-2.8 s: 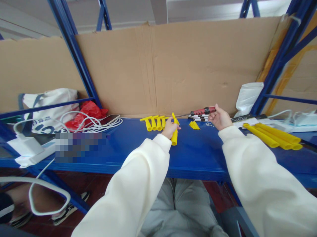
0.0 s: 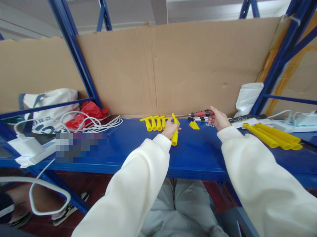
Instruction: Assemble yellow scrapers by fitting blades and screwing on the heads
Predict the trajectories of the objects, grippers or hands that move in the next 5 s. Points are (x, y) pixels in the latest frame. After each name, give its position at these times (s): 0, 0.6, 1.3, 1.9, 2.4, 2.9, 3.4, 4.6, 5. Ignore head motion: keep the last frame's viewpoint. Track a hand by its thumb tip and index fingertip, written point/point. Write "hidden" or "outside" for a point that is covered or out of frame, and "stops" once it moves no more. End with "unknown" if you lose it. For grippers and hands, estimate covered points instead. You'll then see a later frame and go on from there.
red and black screwdriver: (198, 114) (199, 116) (202, 116) (197, 123) (194, 126) (195, 130) stops
left hand: (179, 125)/(175, 117) (179, 126)/(177, 117) (178, 126)/(176, 117) (177, 128)/(176, 118) (176, 129)/(176, 122) (174, 129)/(177, 124) (174, 130)/(177, 124) (175, 129)/(177, 124) (173, 125)/(175, 121)
right hand: (209, 104)/(211, 112) (211, 107)/(213, 113) (213, 110)/(215, 113) (207, 115)/(208, 118) (205, 120)/(205, 125) (205, 128)/(207, 130) (213, 122)/(213, 125) (207, 120)/(206, 116) (197, 116)/(195, 109)

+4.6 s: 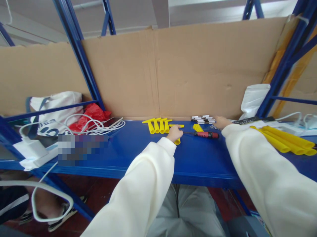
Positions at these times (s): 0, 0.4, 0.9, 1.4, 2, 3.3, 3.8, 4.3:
black and white packaging card: hidden hidden hidden hidden (202, 122) (185, 113) (186, 115) (193, 113)
left hand: (179, 132)/(182, 127) (178, 128)/(180, 124) (177, 128)/(179, 125) (177, 128)/(179, 125) (177, 128)/(180, 125) (180, 120)/(180, 116) (177, 120)/(177, 111) (178, 127)/(173, 121)
right hand: (213, 123)/(211, 119) (201, 119)/(199, 112) (198, 121)/(197, 116) unknown

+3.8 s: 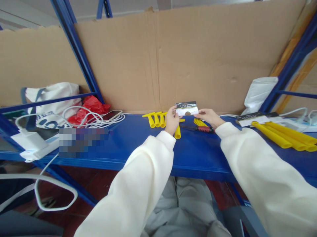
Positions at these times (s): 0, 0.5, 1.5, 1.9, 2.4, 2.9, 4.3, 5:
yellow T-shaped scraper: (177, 130) (178, 130) (179, 131) (181, 126) (172, 116) (167, 113) (174, 116) (179, 116)
black and white packaging card: (187, 109) (195, 107) (196, 107) (199, 105) (200, 109) (200, 113) (195, 111) (193, 110)
left hand: (177, 113)/(178, 104) (178, 120)/(173, 114) (183, 127)/(181, 127) (182, 118)/(181, 118) (163, 109)/(163, 112) (158, 111)/(158, 112) (168, 112)/(169, 111) (172, 113)/(175, 111)
right hand: (191, 115)/(194, 114) (201, 112)/(203, 114) (201, 112)/(204, 113) (204, 108)/(207, 111) (207, 105)/(211, 111) (205, 108)/(211, 114) (203, 111)/(204, 114) (201, 112)/(200, 114)

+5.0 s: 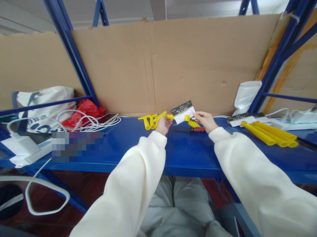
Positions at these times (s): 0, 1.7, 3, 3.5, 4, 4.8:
yellow T-shaped scraper: (171, 117) (189, 128) (248, 128) (251, 128) (256, 129) (256, 129)
black and white packaging card: (183, 112) (176, 119) (244, 115) stops
left hand: (166, 115)/(169, 113) (172, 118)/(172, 115) (175, 120)/(172, 115) (183, 126)/(187, 124) (169, 125)/(166, 118) (169, 128)/(171, 126)
right hand: (191, 113)/(191, 115) (185, 130)/(179, 125) (250, 123)/(245, 120) (233, 111)/(231, 111) (200, 122)/(198, 124) (200, 123)/(199, 127)

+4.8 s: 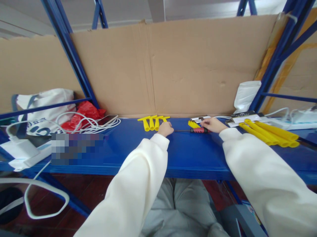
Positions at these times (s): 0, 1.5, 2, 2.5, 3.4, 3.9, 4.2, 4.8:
yellow T-shaped scraper handle: (165, 122) (188, 122) (181, 123) (173, 125) stops
metal scraper blade: (215, 125) (215, 125) (215, 125) (215, 125) (216, 124) (209, 122) (205, 121) (195, 117)
left hand: (170, 129)/(172, 127) (185, 126)/(186, 118) (181, 125)/(179, 124) (179, 122)/(177, 122) (180, 126)/(179, 124) stops
right hand: (201, 124)/(200, 127) (201, 116)/(200, 113) (193, 121)/(188, 117) (189, 124)/(182, 120) (214, 126)/(219, 126) unknown

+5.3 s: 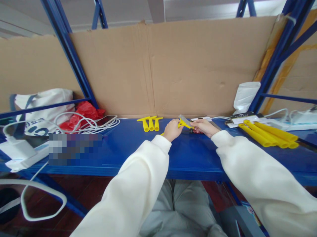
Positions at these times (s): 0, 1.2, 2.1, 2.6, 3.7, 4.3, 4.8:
metal scraper blade: (186, 121) (193, 127) (192, 125) (189, 124) stops
small yellow scraper head plate: hidden hidden hidden (193, 124) (194, 120) (197, 118) (195, 116)
left hand: (181, 126)/(181, 123) (186, 129)/(191, 126) (185, 128)/(188, 122) (182, 128)/(186, 123) (183, 128)/(186, 123) (182, 128)/(186, 123) (182, 128)/(184, 121)
right hand: (187, 123)/(191, 125) (191, 124)/(190, 125) (189, 119)/(188, 121) (195, 127)/(199, 129) (199, 120)/(198, 122) (199, 115)/(195, 115) (192, 114)/(193, 115)

